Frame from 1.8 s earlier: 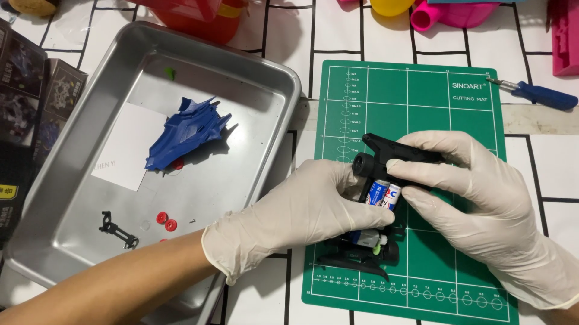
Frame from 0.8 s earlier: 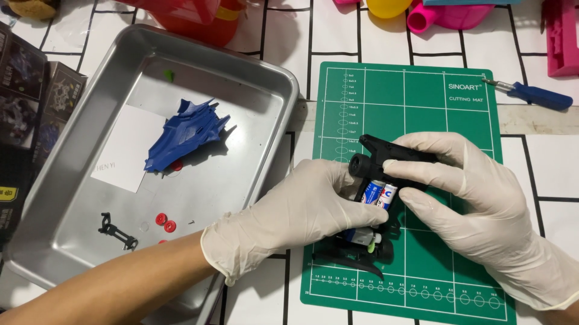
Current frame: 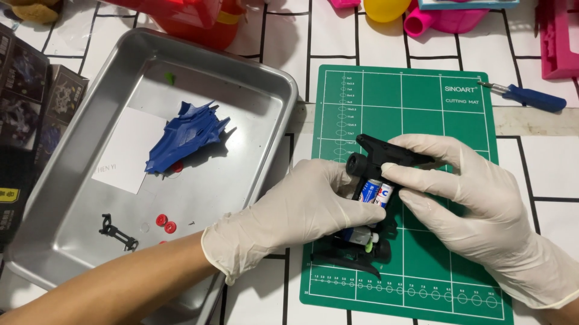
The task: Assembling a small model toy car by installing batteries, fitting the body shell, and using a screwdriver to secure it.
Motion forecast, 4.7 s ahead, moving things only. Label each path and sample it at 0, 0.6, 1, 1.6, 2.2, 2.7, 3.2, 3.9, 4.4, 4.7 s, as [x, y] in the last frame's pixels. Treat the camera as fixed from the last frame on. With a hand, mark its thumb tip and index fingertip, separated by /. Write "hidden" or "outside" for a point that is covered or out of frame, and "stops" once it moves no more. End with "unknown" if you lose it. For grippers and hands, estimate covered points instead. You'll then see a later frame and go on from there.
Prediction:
black toy car chassis: [370, 205] [373, 206] [373, 206] [374, 211] [374, 203] [372, 203] [369, 194] [363, 204] [360, 210] [359, 212]
blue and white AA battery: [367, 195] [370, 198] [371, 197] [374, 201] [374, 193] [372, 190] [366, 178] [359, 186] [356, 197] [354, 196]
blue and white AA battery: [382, 198] [384, 201] [386, 200] [388, 203] [388, 196] [387, 194] [381, 179] [372, 186] [371, 196] [369, 197]
left hand: [384, 213]/[377, 211] [386, 216]/[381, 211] [389, 216]/[382, 212] [391, 220]/[382, 216] [391, 212]/[383, 209] [392, 211]/[382, 204] [382, 199]/[370, 131] [376, 213]/[356, 145] [368, 255]/[352, 172] [365, 256]/[343, 170]
right hand: [403, 188]/[390, 167] [401, 183]/[398, 171] [402, 183]/[415, 151] [403, 183]/[398, 133] [406, 177]/[397, 144] [404, 175]/[392, 142] [390, 189]/[392, 141] [377, 210]/[371, 154] [363, 239]/[361, 156] [363, 231]/[355, 158]

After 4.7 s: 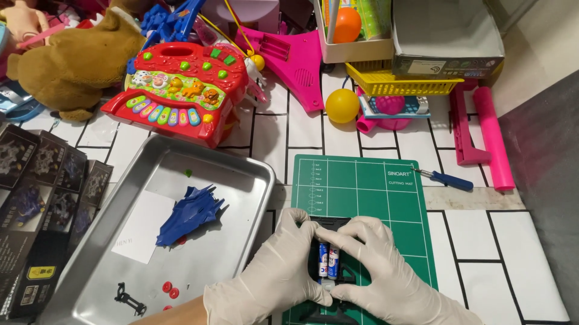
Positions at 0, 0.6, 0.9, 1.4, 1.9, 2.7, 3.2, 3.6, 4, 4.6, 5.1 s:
blue and white AA battery: [323, 259] [327, 268] [329, 268] [319, 253] [282, 231] [235, 202] stops
blue and white AA battery: [333, 261] [337, 267] [339, 266] [329, 251] [260, 193] [259, 182] stops
blue car body shell: [191, 215] [191, 215] [191, 215] [191, 215] [191, 215] [202, 207] [208, 202] [279, 243] [325, 288] outside outside
left hand: [332, 311]/[315, 237] [325, 297]/[325, 262] [336, 287]/[330, 259] [331, 263]/[336, 241] [263, 204]/[260, 194] [236, 195]/[248, 175] [207, 218]/[197, 195] [254, 236]/[311, 197] [340, 321]/outside outside outside
right hand: [329, 290]/[319, 232] [340, 268]/[328, 247] [335, 272]/[333, 243] [357, 254]/[350, 238] [354, 255]/[347, 243] [353, 258]/[344, 248] [355, 264]/[345, 257] [363, 260]/[347, 243] [362, 278]/[336, 241] [361, 321]/[353, 292] outside

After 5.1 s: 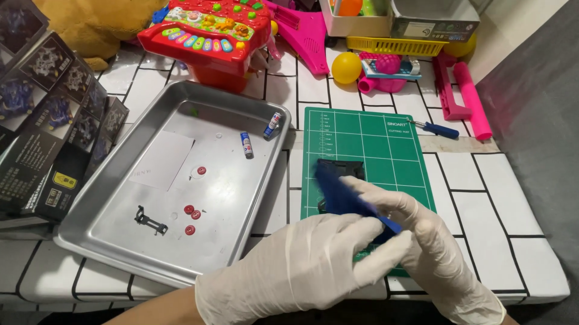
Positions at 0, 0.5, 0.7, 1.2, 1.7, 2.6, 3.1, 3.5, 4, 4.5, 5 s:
blue car body shell: [353, 203] [352, 192] [354, 192] [355, 198] [348, 204] [343, 195] [340, 195] [339, 197] stops
left hand: [370, 246]/[409, 234] [370, 235]/[354, 164] [358, 214]/[357, 177] [346, 223]/[347, 195] [327, 180]/[332, 162] [338, 179]/[338, 161] [340, 185]/[338, 158] [340, 185]/[336, 165] [339, 184]/[339, 164] [339, 183]/[340, 158] [209, 174]/[226, 174]
right hand: [424, 224]/[359, 204] [367, 243]/[367, 188] [364, 242]/[364, 199] [361, 243]/[360, 196] [356, 249]/[353, 205] [352, 239]/[351, 197] [343, 235]/[347, 193] [343, 237]/[346, 194] [342, 235]/[345, 194] [338, 239]/[344, 195] [383, 219]/[385, 178]

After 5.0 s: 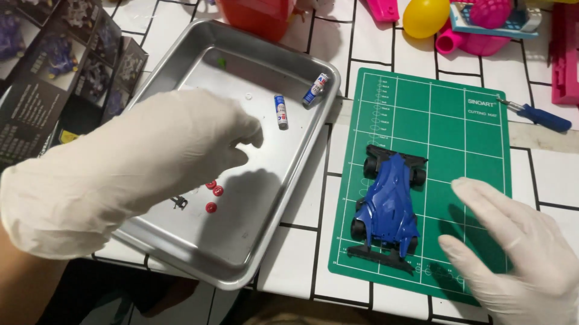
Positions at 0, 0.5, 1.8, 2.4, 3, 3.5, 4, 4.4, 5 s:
blue car body shell: [389, 204] [389, 204] [389, 204] [397, 213] [411, 212] [434, 194] [433, 186] stops
long black plastic bracket: [177, 200] [166, 195] hidden [460, 220] [484, 211] hidden hidden hidden hidden
left hand: [233, 154]/[254, 153] [149, 200]/[172, 198] [383, 258]/[379, 262] [351, 270]/[432, 208] [407, 253]/[436, 194] [460, 224]/[454, 187] [453, 208]/[453, 173] [452, 208]/[452, 175] [452, 211]/[449, 179]
right hand: [446, 238]/[463, 188] [489, 214]/[493, 171] [420, 265]/[417, 245] [463, 228]/[475, 218] [490, 222]/[509, 206] [433, 231]/[440, 216] [415, 208]/[417, 213] [416, 209]/[418, 198] [415, 213]/[414, 209]

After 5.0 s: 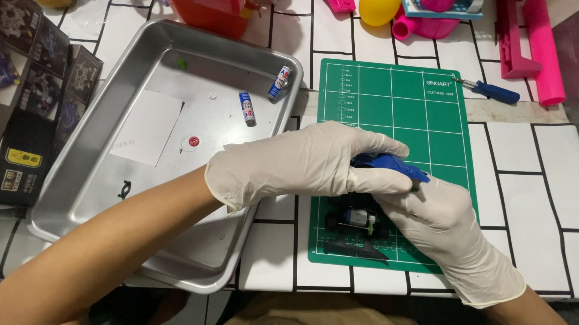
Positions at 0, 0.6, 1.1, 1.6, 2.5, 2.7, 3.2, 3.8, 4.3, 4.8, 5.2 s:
blue car body shell: [390, 167] [389, 171] [388, 174] [388, 178] [382, 189] [381, 192] [409, 166] [409, 172] [408, 181] [368, 207] [370, 220]
left hand: [402, 184]/[406, 157] [402, 191]/[407, 156] [399, 195]/[406, 158] [401, 198]/[405, 159] [392, 224]/[407, 184] [386, 235]/[388, 203] [352, 188]/[388, 135] [349, 196]/[383, 136] [348, 177]/[379, 132] [333, 284]/[365, 170] [360, 266]/[367, 198]
right hand: [383, 194]/[381, 191] [379, 194]/[388, 188] [385, 197]/[383, 185] [386, 212]/[386, 207] [399, 213]/[394, 173] [404, 193]/[392, 171] [421, 179]/[423, 158] [423, 184]/[421, 163] [426, 189]/[424, 171] [393, 225]/[379, 201] [388, 245]/[378, 214]

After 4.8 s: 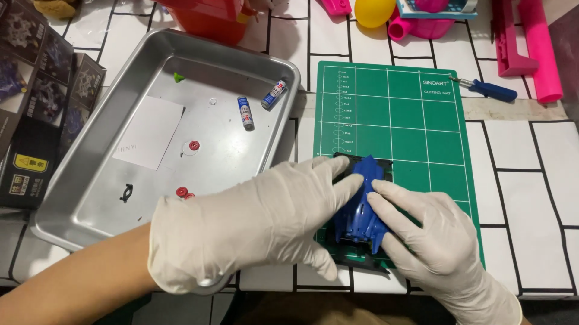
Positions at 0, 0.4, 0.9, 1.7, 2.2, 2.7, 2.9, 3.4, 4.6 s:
blue car body shell: [364, 204] [365, 217] [363, 212] [365, 211] [356, 213] stops
left hand: [330, 282]/[361, 168] [357, 263]/[362, 195] [353, 268]/[359, 197] [310, 227]/[364, 198] [198, 186]/[220, 141] [130, 200]/[139, 185] [126, 193]/[139, 186] [151, 187]/[157, 169] [375, 253]/[430, 187]
right hand: [388, 221]/[373, 198] [384, 241]/[372, 211] [375, 262]/[368, 214] [377, 258]/[374, 212] [396, 252]/[398, 204] [374, 277]/[373, 225] [373, 272]/[367, 232] [387, 255]/[387, 224] [381, 271]/[384, 234]

